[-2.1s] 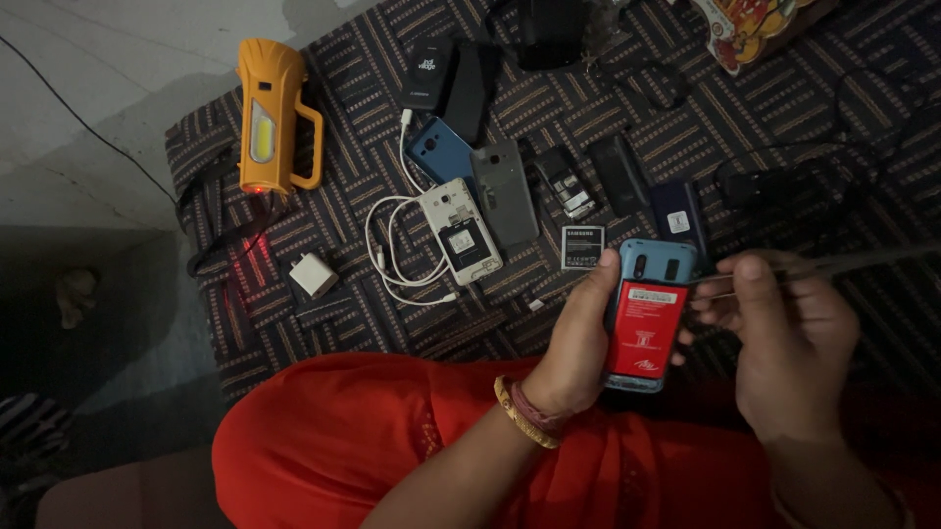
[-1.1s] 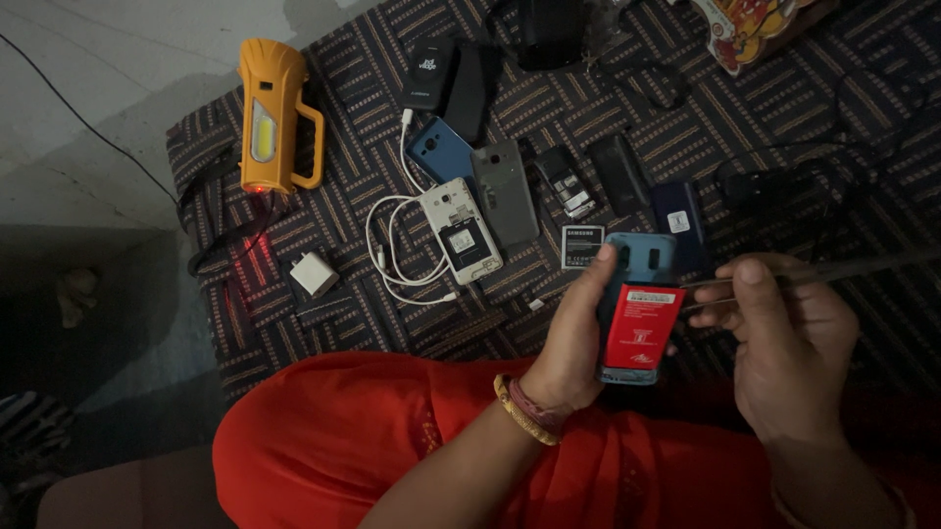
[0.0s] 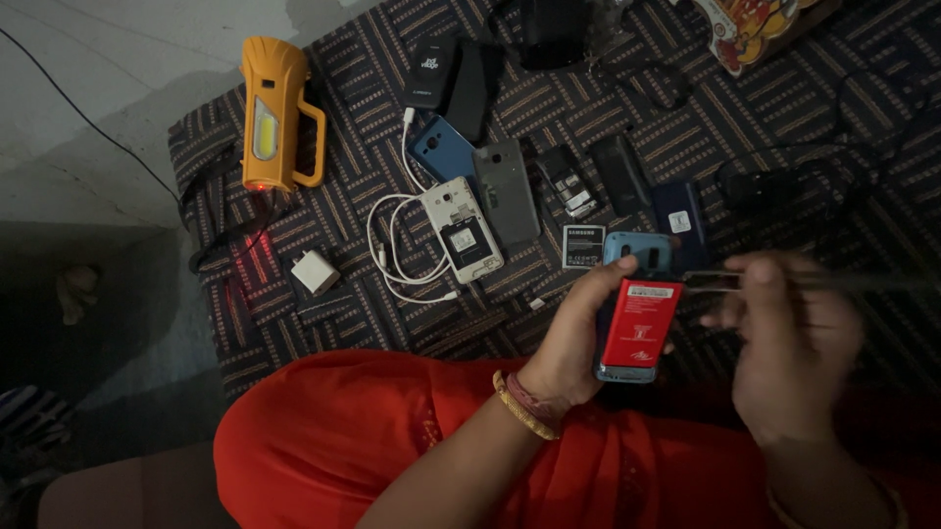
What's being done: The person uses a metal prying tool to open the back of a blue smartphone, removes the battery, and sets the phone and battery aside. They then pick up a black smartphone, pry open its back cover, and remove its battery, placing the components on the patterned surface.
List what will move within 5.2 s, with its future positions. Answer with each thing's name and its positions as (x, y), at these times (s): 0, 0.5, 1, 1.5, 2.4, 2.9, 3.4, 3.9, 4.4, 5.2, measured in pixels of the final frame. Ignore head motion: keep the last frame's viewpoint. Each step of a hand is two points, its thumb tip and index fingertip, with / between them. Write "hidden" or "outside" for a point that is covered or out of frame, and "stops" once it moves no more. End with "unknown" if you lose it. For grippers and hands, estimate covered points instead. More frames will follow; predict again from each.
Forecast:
light blue phone with open back: (634, 306) (629, 304) (625, 300) (618, 294) (621, 297) (627, 296) (620, 293) (542, 253) (555, 254) (566, 248)
red phone battery: (641, 323) (637, 322) (632, 317) (628, 309) (634, 313) (642, 308) (680, 275) (769, 227) (702, 243) (644, 242)
metal prying tool: (809, 279) (794, 256) (761, 266) (721, 281) (685, 289) (692, 287) (731, 265) (848, 227) (758, 236) (721, 214)
left hand: (622, 261)/(667, 260) (614, 257)/(663, 258) (609, 250)/(659, 259) (598, 245)/(645, 265) (611, 247)/(638, 267) (595, 241)/(657, 266) (566, 226)/(640, 240) (493, 210)/(540, 208) (509, 223)/(557, 213) (542, 227)/(585, 224)
right hand: (758, 259)/(731, 276) (773, 248)/(736, 261) (743, 261)/(705, 270) (694, 283)/(673, 279) (681, 282)/(657, 297) (690, 277)/(676, 297) (737, 251)/(715, 273) (832, 213)/(812, 241) (735, 225)/(731, 235) (706, 202)/(692, 208)

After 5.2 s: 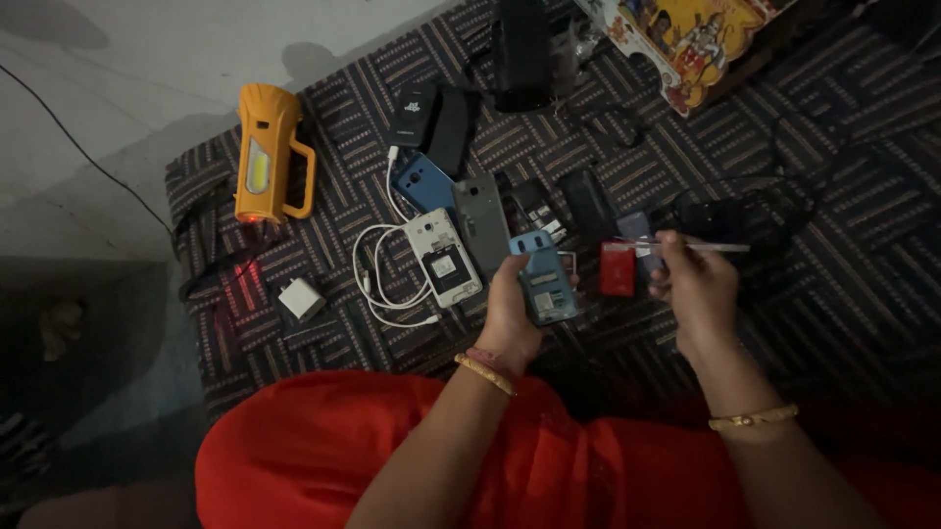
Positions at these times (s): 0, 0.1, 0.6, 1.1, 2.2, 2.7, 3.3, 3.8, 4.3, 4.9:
light blue phone with open back: (544, 276) (544, 274) (532, 276) (538, 279) (583, 266) (575, 282) (575, 331) (577, 328) (576, 317) (567, 292)
metal prying tool: (681, 245) (676, 245) (605, 274) (580, 293) (609, 304) (609, 298) (647, 280) (649, 292) (611, 308) (623, 303)
left hand: (521, 257)/(561, 254) (524, 260)/(558, 252) (514, 260)/(545, 255) (520, 259)/(547, 262) (567, 278)/(577, 279) (560, 268)/(574, 268) (550, 259)/(561, 258) (563, 280)/(557, 272) (569, 298)/(560, 292) (588, 297)/(570, 286)
right hand: (666, 234)/(656, 240) (665, 235)/(649, 243) (594, 282)/(591, 298) (571, 301)/(572, 319) (590, 312)/(600, 323) (593, 309)/(607, 285) (638, 278)/(641, 247) (630, 278)/(626, 269) (600, 326)/(600, 306) (597, 313)/(588, 282)

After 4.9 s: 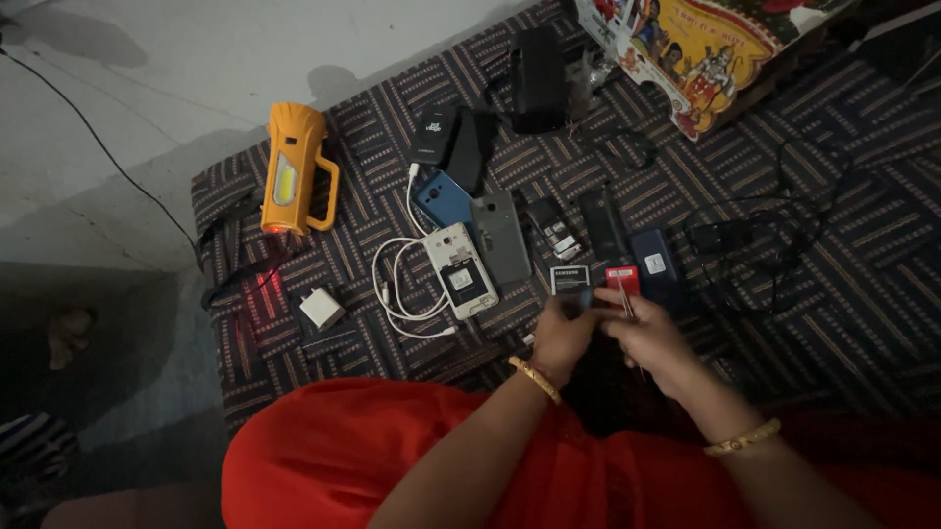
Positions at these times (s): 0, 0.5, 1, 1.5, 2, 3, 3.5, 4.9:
light blue phone with open back: (579, 304) (575, 278) (680, 241) (689, 237) (696, 234) stops
metal prying tool: (631, 317) (645, 349) hidden hidden hidden (639, 302) (646, 297) (737, 184)
black smartphone with rainbow back: (472, 150) (472, 150) (472, 150) (472, 150) (472, 150) (472, 150) (472, 150) (471, 81)
left hand: (597, 311)/(578, 301) (553, 270)/(559, 272) (562, 275)/(571, 272) (566, 276)/(572, 280) (568, 272)/(577, 278) (567, 278)/(571, 280) (552, 262)/(554, 261) (479, 124)/(457, 95)
right hand: (606, 327)/(597, 297) (610, 304)/(606, 312) (708, 266)/(697, 269) (700, 263)/(691, 268) (712, 263)/(722, 259) (633, 273)/(620, 277) (638, 267)/(626, 271) (738, 162)/(718, 162)

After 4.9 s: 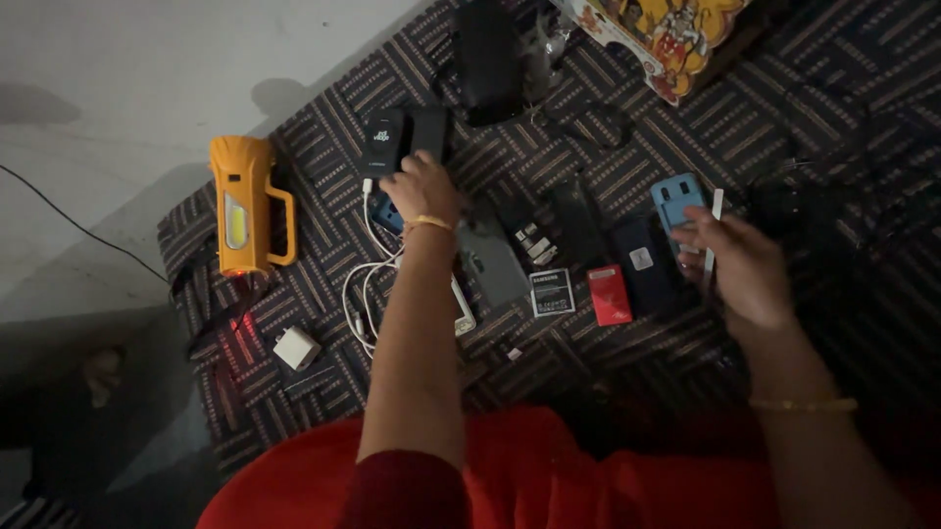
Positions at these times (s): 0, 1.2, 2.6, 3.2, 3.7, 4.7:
metal prying tool: (712, 242) (646, 330) (578, 407) hidden hidden (436, 205)
black smartphone with rainbow back: (428, 143) (525, 290) (486, 344) (285, 338) (189, 352) (173, 368)
white charging cable: (365, 279) (365, 279) (427, 415) (447, 469) (404, 416) (345, 288)
left hand: (443, 182)/(417, 157) (487, 304)/(516, 292) (494, 342)/(518, 337) (289, 336)/(311, 324) (199, 353)/(221, 334) (194, 354)/(222, 340)
right hand: (707, 220)/(690, 216) (640, 299)/(623, 295) (565, 353)/(540, 388) (516, 407)/(516, 427) (435, 420)/(452, 409) (412, 227)/(432, 222)

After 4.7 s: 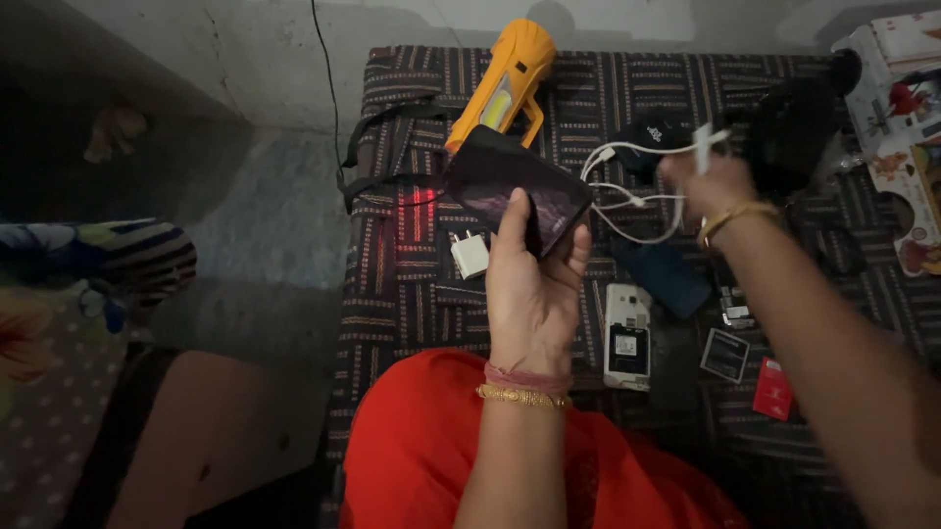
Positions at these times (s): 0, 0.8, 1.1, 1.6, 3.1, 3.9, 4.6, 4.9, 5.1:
metal prying tool: (703, 150) (806, 204) (853, 229) outside hidden hidden hidden hidden hidden
black smartphone with rainbow back: (518, 190) (537, 194) (579, 219) (739, 255) outside outside outside (940, 402) (928, 398)
white charging cable: (635, 191) (661, 178) (873, 211) stops
left hand: (515, 185)/(538, 184) (539, 197)/(552, 195) (590, 217)/(589, 209) (767, 286)/(754, 254) outside outside outside (932, 326)/(925, 356) (895, 323)/(896, 349)
right hand: (662, 161)/(673, 165) (712, 191)/(729, 161) (799, 238)/(786, 245) outside outside outside outside outside outside

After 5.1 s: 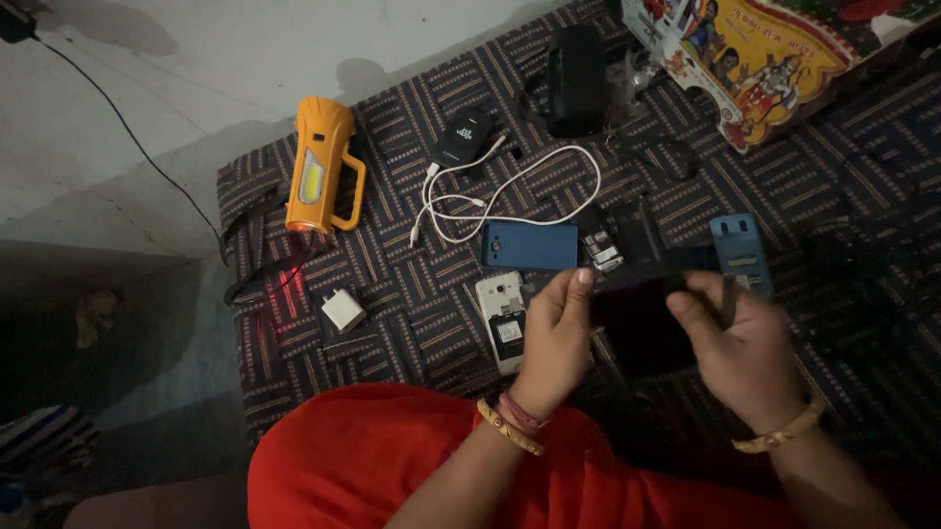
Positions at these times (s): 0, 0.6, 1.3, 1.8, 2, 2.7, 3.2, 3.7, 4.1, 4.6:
black smartphone with rainbow back: (643, 323) (625, 332) (637, 329) (639, 326) (633, 328) (635, 313) (627, 317) (630, 317) (658, 335) (635, 316)
left hand: (583, 272)/(612, 288) (564, 269)/(596, 277) (580, 270)/(600, 293) (585, 281)/(615, 298) (573, 270)/(601, 291) (585, 270)/(605, 300) (589, 269)/(626, 281) (617, 289)/(626, 281) (646, 321)/(651, 310) (592, 275)/(617, 284)
right hand: (675, 298)/(671, 291) (653, 313)/(654, 299) (665, 303)/(666, 294) (668, 297)/(673, 289) (656, 312)/(667, 298) (667, 314)/(674, 293) (663, 295)/(660, 294) (685, 281)/(652, 283) (701, 263)/(673, 294) (675, 282)/(658, 293)

